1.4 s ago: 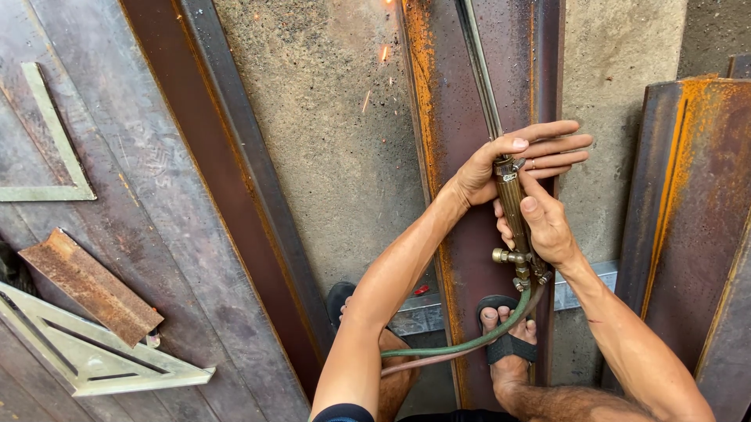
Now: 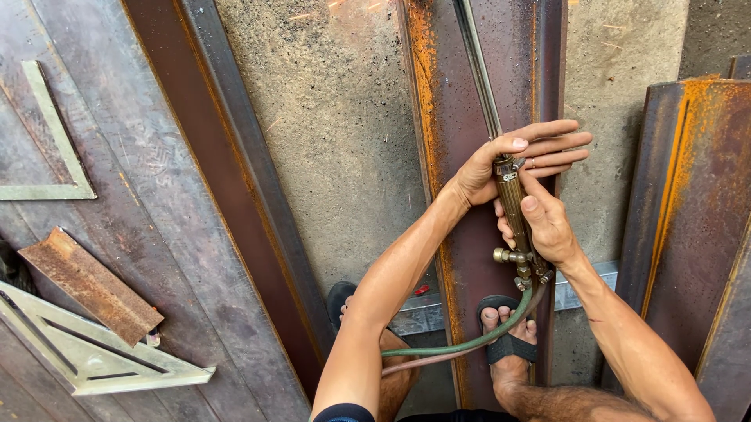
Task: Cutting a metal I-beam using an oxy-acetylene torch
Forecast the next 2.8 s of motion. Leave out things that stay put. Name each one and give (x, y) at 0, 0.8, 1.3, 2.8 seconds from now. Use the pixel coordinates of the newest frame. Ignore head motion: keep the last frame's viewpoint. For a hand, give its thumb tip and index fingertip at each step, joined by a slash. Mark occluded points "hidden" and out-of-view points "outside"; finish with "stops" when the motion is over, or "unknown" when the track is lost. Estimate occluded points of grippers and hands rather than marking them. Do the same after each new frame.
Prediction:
brass cutting torch with hoses: (507, 176) (506, 176) (505, 177) (524, 180)
left hand: (524, 144)/(575, 121) (522, 144)/(574, 120) (521, 145)/(573, 120) (506, 152)/(571, 127)
right hand: (527, 197)/(506, 165) (527, 195)/(506, 164) (526, 195)/(504, 165) (558, 204)/(524, 168)

